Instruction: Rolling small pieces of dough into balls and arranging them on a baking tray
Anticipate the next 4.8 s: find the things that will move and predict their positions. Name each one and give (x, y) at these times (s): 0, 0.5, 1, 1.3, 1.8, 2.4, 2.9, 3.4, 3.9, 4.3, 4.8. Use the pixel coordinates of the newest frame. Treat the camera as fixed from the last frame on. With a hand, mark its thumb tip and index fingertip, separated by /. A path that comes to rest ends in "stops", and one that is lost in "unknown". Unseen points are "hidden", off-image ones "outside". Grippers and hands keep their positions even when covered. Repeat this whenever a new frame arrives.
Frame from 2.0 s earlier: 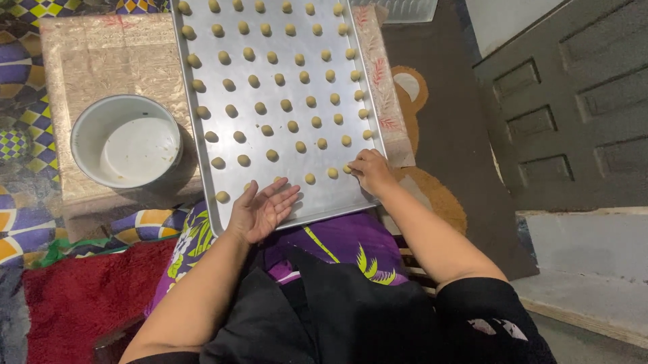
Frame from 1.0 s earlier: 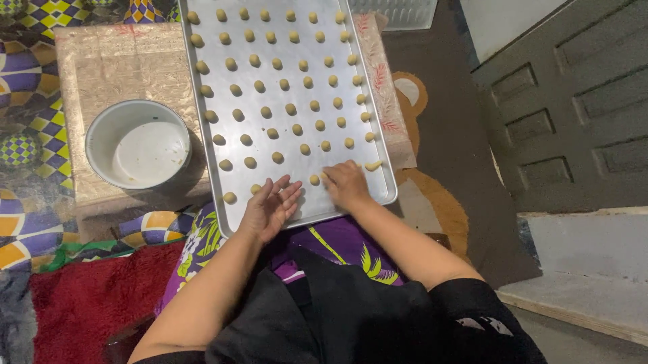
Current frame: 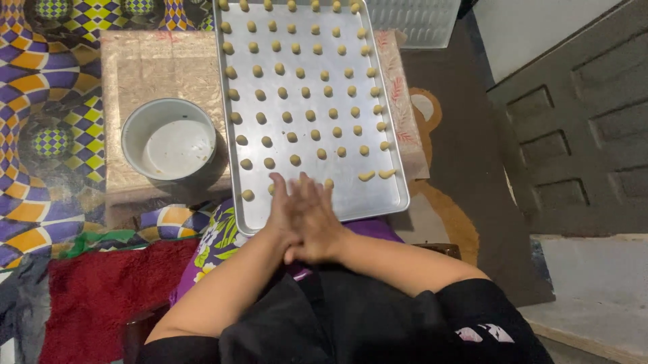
left hand: (265, 168)/(317, 160) (269, 174)/(322, 175) (285, 191)/(312, 164) (284, 166)/(320, 168) (273, 170)/(306, 163) (265, 172)/(313, 164) (267, 169)/(312, 164) (269, 179)/(318, 174) (270, 179)/(315, 170) (268, 178)/(317, 171) (261, 176)/(314, 169)
right hand: (287, 248)/(285, 191) (296, 197)/(315, 152) (277, 230)/(300, 163) (298, 183)/(320, 146) (277, 241)/(293, 179) (298, 200)/(322, 148) (283, 236)/(301, 176) (296, 209)/(318, 161) (299, 193)/(332, 148) (297, 197)/(328, 149) (317, 212)/(312, 167)

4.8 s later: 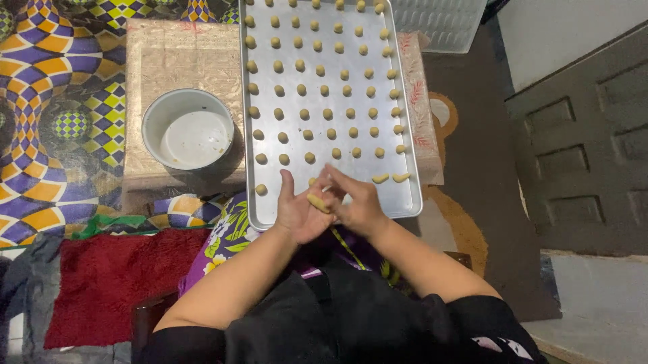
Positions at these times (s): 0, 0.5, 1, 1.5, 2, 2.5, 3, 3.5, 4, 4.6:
small yellow dough piece: (318, 203) (316, 211) (334, 197) (347, 186) (358, 178) stops
small yellow dough piece: (342, 182) (342, 182) (342, 182) (342, 182) (342, 182) (342, 182) (342, 182) (318, 205) hidden hidden
left hand: (275, 171)/(328, 167) (294, 168)/(305, 162) (323, 177)/(327, 177) (319, 178)/(330, 186) (307, 179)/(319, 185) (307, 184)/(318, 187) (309, 184)/(319, 186) (305, 180)/(319, 186) (277, 168)/(323, 169) (289, 165)/(327, 158)
right hand: (330, 210)/(326, 165) (320, 214)/(315, 205) (321, 220)/(317, 218) (316, 225)/(316, 219) (359, 185)/(359, 178) (362, 185)/(361, 179) (355, 185)/(354, 176) (315, 211)/(316, 198) (302, 228)/(305, 175) (297, 221)/(312, 169)

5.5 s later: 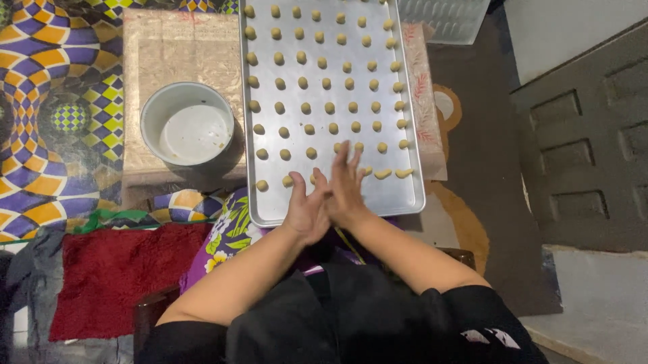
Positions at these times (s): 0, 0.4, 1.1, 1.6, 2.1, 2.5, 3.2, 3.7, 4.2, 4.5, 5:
small yellow dough piece: hidden hidden (318, 209) (318, 204) (316, 210) (314, 214) (342, 176) stops
left hand: (283, 170)/(328, 165) (285, 171)/(329, 168) (277, 167)/(331, 163) (303, 166)/(307, 159) (311, 168)/(324, 170) (302, 167)/(323, 174) (318, 179)/(316, 185) (328, 192)/(324, 185) (342, 202)/(333, 175) (342, 200)/(333, 175) (344, 208)/(329, 177)
right hand: (314, 179)/(341, 145) (316, 189)/(342, 149) (315, 195)/(331, 154) (318, 208)/(317, 202) (316, 213)/(315, 211) (317, 213)/(314, 211) (344, 181)/(342, 175) (345, 181)/(343, 172) (347, 177)/(343, 174) (350, 176)/(342, 176) (365, 175)/(364, 166)

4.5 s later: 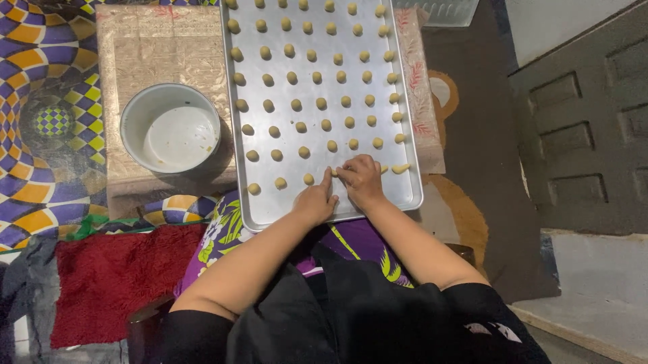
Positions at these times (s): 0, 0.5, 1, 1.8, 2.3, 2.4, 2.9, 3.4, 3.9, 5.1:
left hand: (336, 197)/(326, 171) (338, 206)/(322, 173) (303, 203)/(296, 181) (249, 177)/(258, 170) (218, 176)/(266, 173) (200, 188)/(240, 174) (205, 172)/(267, 172) (225, 185)/(247, 168) (206, 178)/(253, 174) (204, 179)/(238, 186)
right hand: (344, 172)/(335, 172) (359, 170)/(357, 161) (356, 172)/(357, 164) (293, 186)/(294, 172) (225, 218)/(214, 174) (210, 253)/(202, 192) (247, 203)/(255, 146) (222, 248)/(236, 174) (223, 261)/(232, 187) (221, 259)/(231, 185)

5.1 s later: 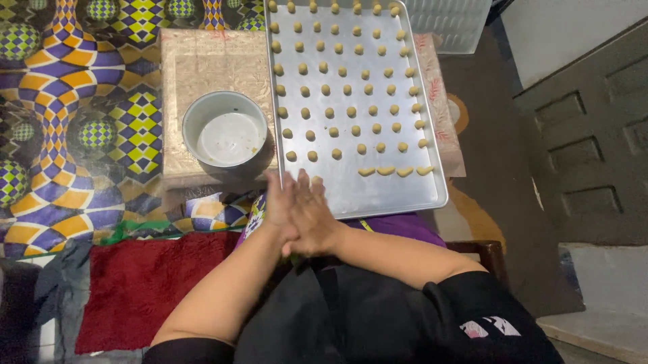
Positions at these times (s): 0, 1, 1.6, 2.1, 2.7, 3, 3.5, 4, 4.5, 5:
left hand: (266, 172)/(297, 179) (273, 170)/(319, 160) (265, 172)/(304, 166) (263, 171)/(301, 163) (269, 175)/(311, 170) (255, 176)/(297, 164) (259, 174)/(302, 156) (265, 177)/(303, 159) (269, 179)/(309, 145) (269, 179)/(308, 164)
right hand: (279, 248)/(290, 178) (294, 196)/(311, 148) (282, 253)/(295, 180) (289, 235)/(297, 172) (299, 190)/(321, 142) (291, 239)/(294, 173) (290, 200)/(301, 160) (289, 195)/(318, 145) (287, 224)/(303, 162) (293, 208)/(308, 157)

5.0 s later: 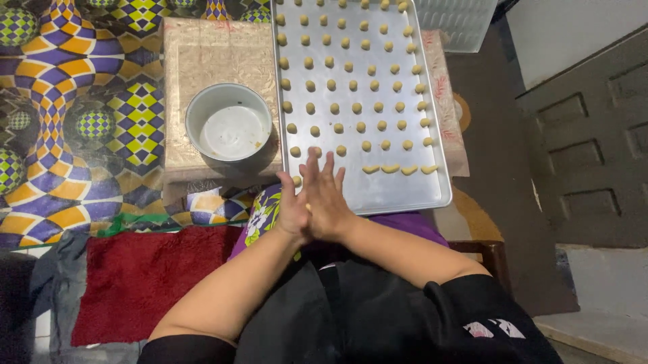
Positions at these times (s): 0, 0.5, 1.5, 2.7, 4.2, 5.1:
small yellow dough piece: (308, 207) (309, 202) (313, 211) (344, 178) stops
small yellow dough piece: (320, 179) (320, 179) (320, 179) (320, 179) hidden (308, 209)
left hand: (273, 176)/(311, 162) (271, 172)/(326, 164) (303, 163)/(305, 162) (315, 180)/(312, 188) (267, 169)/(306, 166) (268, 168)/(314, 165)
right hand: (296, 206)/(313, 155) (303, 200)/(324, 142) (311, 213)/(308, 207) (347, 183)/(347, 175) (281, 249)/(274, 189) (294, 210)/(310, 161)

